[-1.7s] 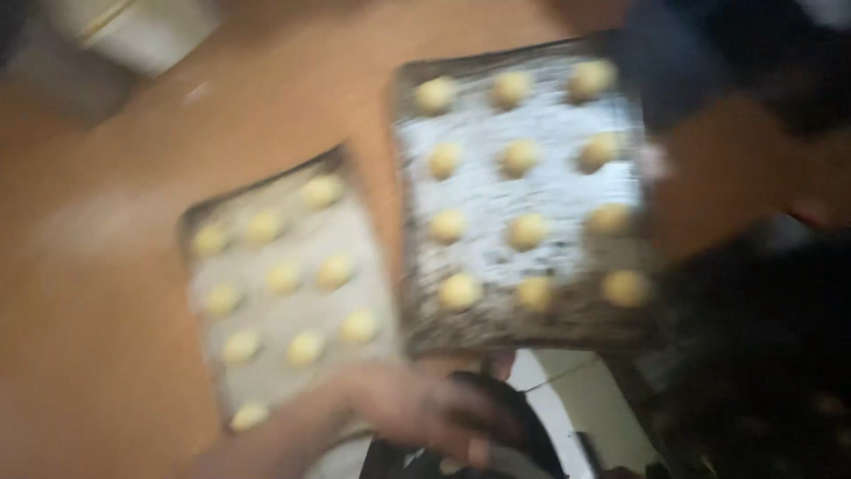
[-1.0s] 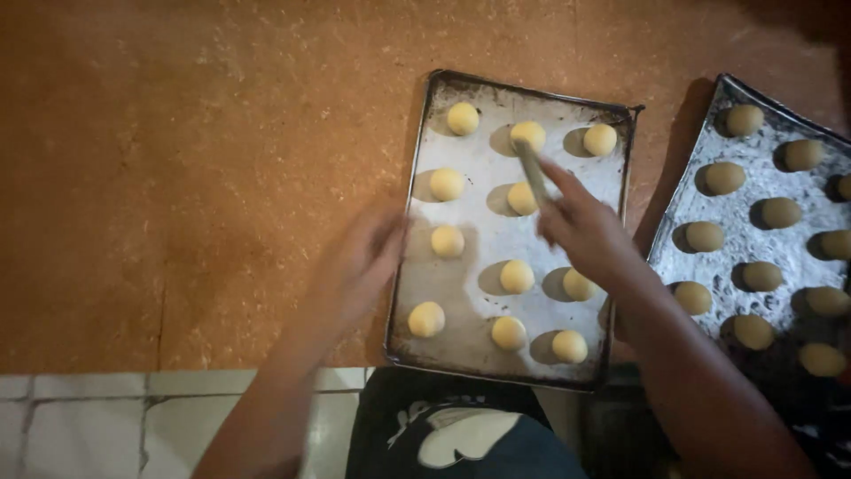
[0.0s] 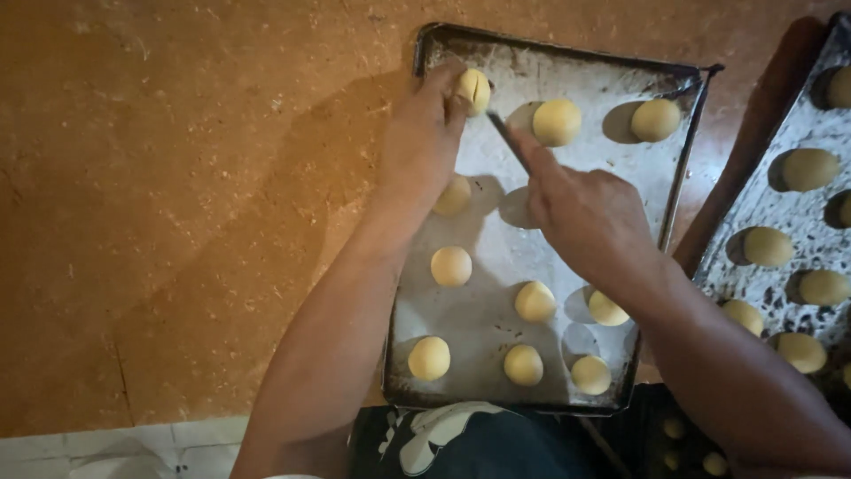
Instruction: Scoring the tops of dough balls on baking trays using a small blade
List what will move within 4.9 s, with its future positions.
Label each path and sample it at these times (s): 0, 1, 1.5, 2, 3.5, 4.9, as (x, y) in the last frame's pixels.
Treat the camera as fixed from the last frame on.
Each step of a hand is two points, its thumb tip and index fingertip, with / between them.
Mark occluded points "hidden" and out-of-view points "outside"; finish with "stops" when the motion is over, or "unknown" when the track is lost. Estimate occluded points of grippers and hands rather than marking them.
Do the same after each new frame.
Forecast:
small scoring blade: (507, 137) (468, 68) (596, 132) (593, 157) (695, 135) (678, 85)
yellow dough ball: (471, 92) (456, 77) (462, 83) stops
left hand: (462, 99)/(458, 63) (457, 105)/(442, 71) (530, 142)/(520, 106) (551, 129)/(552, 101) (651, 151)/(639, 114) (647, 130)/(641, 103)
right hand: (541, 187)/(518, 127) (515, 134)/(482, 65) (613, 183)/(608, 120) (623, 210)/(600, 146) (704, 186)/(709, 125) (697, 157)/(697, 91)

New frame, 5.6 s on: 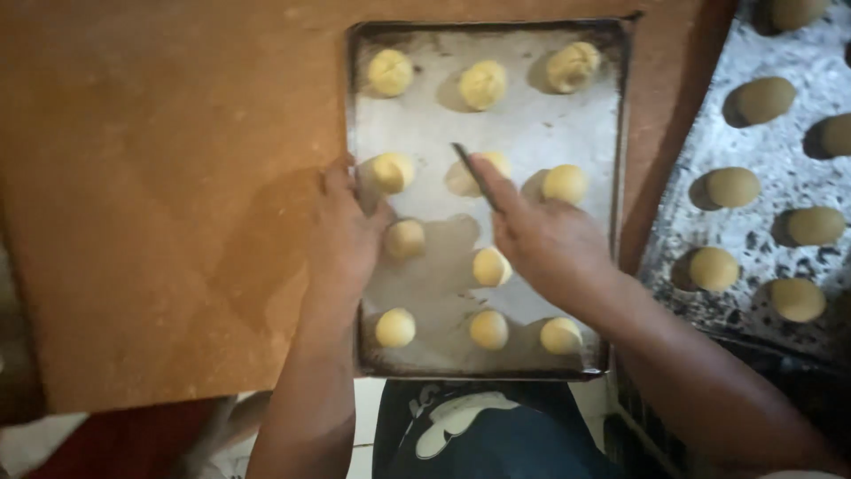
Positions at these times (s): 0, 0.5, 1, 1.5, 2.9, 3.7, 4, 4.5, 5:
small scoring blade: (472, 170) (374, 168) (378, 158) (411, 163) (503, 203) (524, 205) (484, 161) (517, 187) (537, 195)
yellow dough ball: (391, 172) (382, 172) (390, 160) (393, 152) (396, 145) (394, 152) stops
yellow dough ball: (492, 168) (492, 168) (492, 168) (492, 168) (492, 168) (485, 171) (475, 168) (483, 161) (483, 156)
left hand: (390, 195)/(358, 156) (392, 189)/(365, 174) (403, 180)/(371, 165) (397, 172)/(367, 144) (394, 172)/(372, 150) (470, 183)/(466, 157) (486, 187)/(459, 168) (490, 182)/(458, 151) (480, 177)/(461, 160)
right hand: (503, 218)/(483, 156) (426, 216)/(388, 172) (429, 205)/(393, 163) (455, 207)/(428, 169) (522, 257)/(506, 192) (562, 258)/(535, 215) (528, 219)/(502, 173) (555, 239)/(528, 192) (580, 259)/(546, 199)

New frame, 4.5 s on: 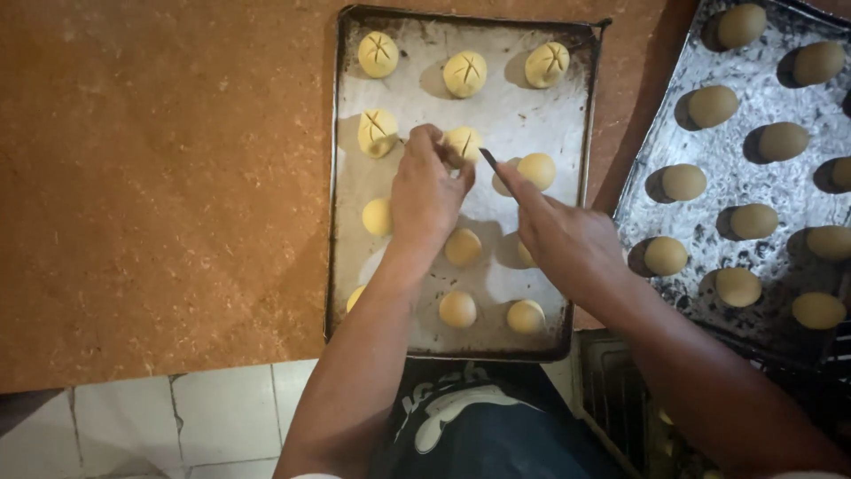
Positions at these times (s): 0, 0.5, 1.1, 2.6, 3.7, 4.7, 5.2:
small scoring blade: (492, 164) (510, 174) (546, 148) (592, 188) (396, 240) (366, 194) (487, 243)
yellow dough ball: (378, 217) (378, 217) (378, 217) (378, 217) (382, 207) (374, 198) (384, 198)
left hand: (468, 165)/(438, 134) (458, 162)/(441, 143) (533, 191)/(514, 168) (522, 180)/(517, 151) (377, 220)/(364, 201) (381, 214)/(356, 205) (435, 260)/(412, 232)
right hand: (525, 215)/(502, 169) (548, 236)/(518, 177) (568, 215)/(556, 165) (614, 245)/(604, 185) (445, 289)/(400, 239) (418, 237)/(377, 194) (520, 291)/(497, 240)

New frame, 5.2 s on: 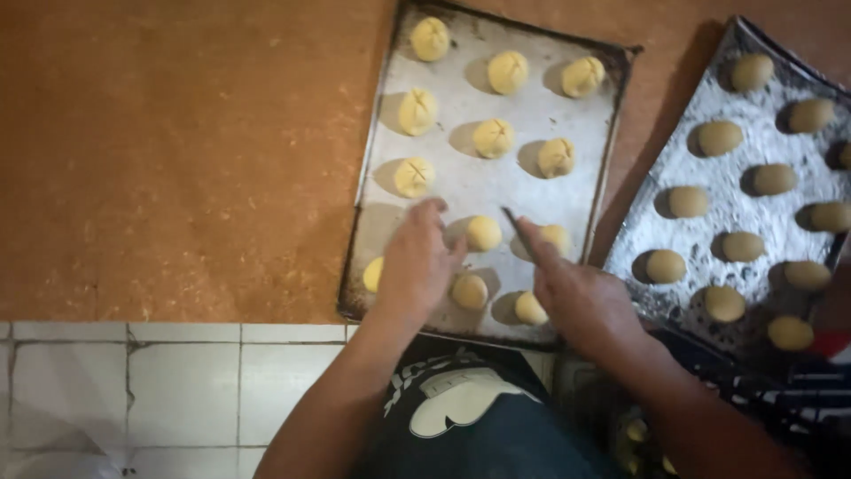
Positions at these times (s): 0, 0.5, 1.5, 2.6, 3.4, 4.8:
small scoring blade: (516, 228) (504, 238) (492, 212) (569, 242) (589, 262) (366, 269)
yellow dough ball: (481, 233) (483, 227) (473, 209) stops
left hand: (458, 241)/(441, 211) (481, 237)/(466, 220) (477, 231)/(460, 202) (544, 251)/(533, 232) (538, 239)/(542, 213) (382, 295)/(358, 273)
right hand: (541, 276)/(526, 225) (536, 297)/(514, 243) (518, 262)/(500, 212) (586, 305)/(578, 252) (610, 323)/(601, 267) (406, 332)/(375, 282)

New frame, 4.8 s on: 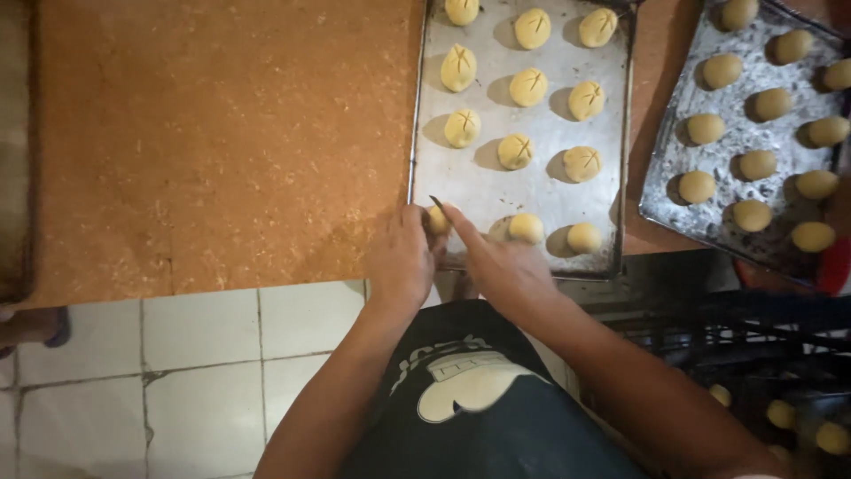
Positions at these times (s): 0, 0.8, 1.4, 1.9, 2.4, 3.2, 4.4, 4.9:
small scoring blade: (439, 205) (462, 223) (461, 208) (558, 240) (560, 257) (565, 238) (614, 245) (593, 220)
yellow dough ball: (436, 220) (444, 209) stops
left hand: (444, 242)/(422, 221) (441, 222)/(428, 200) (440, 221)/(427, 199) (526, 267)/(507, 228) (517, 237)/(510, 218) (513, 235)/(501, 211) (578, 249)/(567, 229) (578, 246)/(570, 226)
right hand: (481, 262)/(451, 213) (501, 270)/(472, 219) (488, 249)/(465, 205) (575, 291)/(563, 234) (591, 303)/(569, 252) (592, 278)/(574, 241) (635, 293)/(620, 252) (616, 272)/(605, 231)

